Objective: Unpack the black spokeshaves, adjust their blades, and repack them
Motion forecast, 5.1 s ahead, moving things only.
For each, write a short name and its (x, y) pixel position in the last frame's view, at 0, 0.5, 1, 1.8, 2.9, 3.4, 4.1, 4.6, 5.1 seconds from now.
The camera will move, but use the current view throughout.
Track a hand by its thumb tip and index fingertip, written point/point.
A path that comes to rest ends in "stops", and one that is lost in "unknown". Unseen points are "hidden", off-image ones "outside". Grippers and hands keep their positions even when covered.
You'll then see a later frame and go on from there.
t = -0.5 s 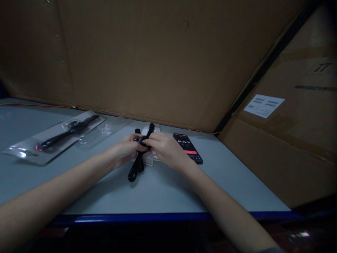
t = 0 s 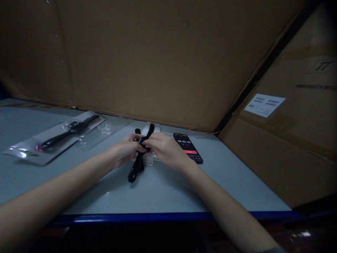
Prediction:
left hand: (148, 152)/(150, 139) (146, 149)/(149, 137) (146, 148)/(150, 139) (145, 146)/(149, 136) (147, 144)/(152, 138) (148, 147)/(152, 142) stops
right hand: (149, 148)/(142, 147) (148, 146)/(144, 145) (150, 145)/(144, 145) (152, 143)/(145, 142) (150, 141)/(153, 146) (150, 151)/(153, 146) (157, 137)/(153, 136) (156, 142)/(148, 144) (154, 144)/(142, 140)

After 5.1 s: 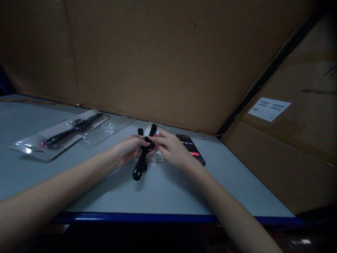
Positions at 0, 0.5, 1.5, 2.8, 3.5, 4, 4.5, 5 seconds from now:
right hand: (158, 144)/(146, 139) (156, 142)/(147, 140) (153, 146)/(148, 146) (154, 147)/(154, 147) (157, 139)/(153, 145) (154, 142)/(152, 149) stops

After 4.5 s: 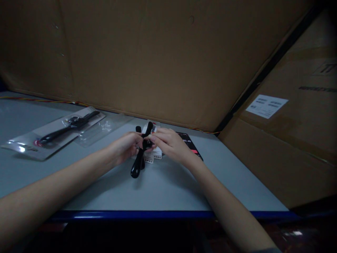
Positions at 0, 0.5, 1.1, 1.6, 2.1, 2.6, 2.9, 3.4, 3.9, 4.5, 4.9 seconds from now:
left hand: (145, 148)/(152, 138) (145, 148)/(153, 139) (143, 147)/(153, 137) (142, 146)/(153, 137) (148, 146)/(154, 136) (146, 148)/(155, 136) (145, 149)/(154, 137) (145, 148)/(154, 137) (149, 148)/(151, 136) (149, 146)/(153, 136) (146, 135)/(154, 134)
right hand: (151, 139)/(152, 146) (150, 138)/(151, 148) (150, 140)/(152, 139) (147, 149)/(149, 140) (151, 150)/(151, 139) (152, 144)/(153, 141) (148, 143)/(154, 147) (156, 141)/(152, 142) (156, 142)/(147, 141) (151, 148)/(153, 139) (151, 150)/(153, 140)

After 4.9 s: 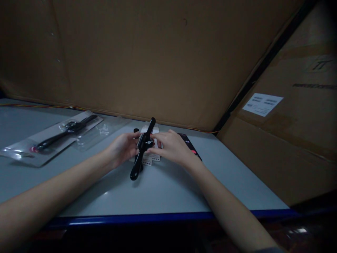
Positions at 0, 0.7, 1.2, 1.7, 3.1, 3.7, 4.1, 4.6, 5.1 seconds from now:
left hand: (143, 137)/(151, 136) (144, 139)/(151, 137) (146, 141)/(151, 137) (146, 141)/(151, 136) (150, 153)/(153, 141) (150, 147)/(152, 133) (151, 149)/(151, 134) (152, 145)/(152, 130) (147, 141)/(146, 127)
right hand: (148, 152)/(150, 142) (149, 150)/(149, 142) (148, 150)/(150, 142) (150, 149)/(150, 141) (148, 144)/(153, 148) (153, 137)/(158, 142) (149, 142)/(152, 144) (158, 129)/(159, 141) (152, 134)/(155, 134)

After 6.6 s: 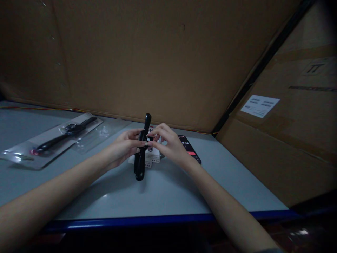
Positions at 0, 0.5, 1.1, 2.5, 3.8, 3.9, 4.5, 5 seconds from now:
black spokeshave: (144, 141) (145, 143) (143, 141) (144, 146) (140, 138) (137, 135) (154, 125) (151, 125)
clear plastic blister cover: (103, 134) (103, 134) (103, 134) (103, 134) (103, 134) (103, 134) (102, 131) (104, 123)
left hand: (150, 145)/(153, 133) (149, 146)/(152, 135) (149, 144)/(150, 132) (151, 152)/(148, 136) (149, 142)/(141, 129) (147, 137)/(137, 125) (115, 133)/(105, 129) (110, 116)/(102, 120)
right hand: (149, 144)/(147, 137) (150, 138)/(146, 139) (147, 148)/(145, 132) (150, 145)/(149, 144) (148, 136)/(152, 143) (142, 145)/(145, 149) (150, 136)/(151, 140) (151, 136)/(153, 140)

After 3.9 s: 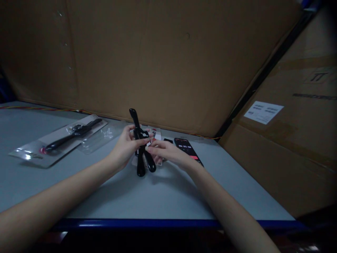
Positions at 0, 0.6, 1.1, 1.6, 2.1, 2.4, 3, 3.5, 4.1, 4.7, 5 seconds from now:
black spokeshave: (142, 137) (158, 128) (156, 129) (153, 127) (145, 136) (150, 128) (147, 132) (147, 135) (129, 130) (129, 132) (130, 133)
clear plastic blister cover: (107, 136) (108, 132) (110, 124) (135, 128) (148, 138) (144, 135) (144, 135) (147, 139) (128, 132) stops
left hand: (151, 140)/(142, 128) (120, 135)/(110, 131) (117, 118)/(108, 122) (131, 120)/(136, 116) (143, 127)/(150, 131) (144, 125)/(148, 125) (151, 137)/(146, 122) (153, 141)/(150, 128) (132, 131)/(131, 126) (132, 133)/(130, 127) (133, 134)/(130, 127)
right hand: (147, 147)/(149, 151) (155, 139)/(155, 143) (155, 139)/(157, 143) (159, 136)/(159, 138) (155, 141)/(156, 128) (161, 135)/(165, 130) (152, 139)/(157, 134) (151, 145)/(154, 129) (165, 141)/(170, 143) (164, 155)/(156, 148) (163, 157)/(154, 144)

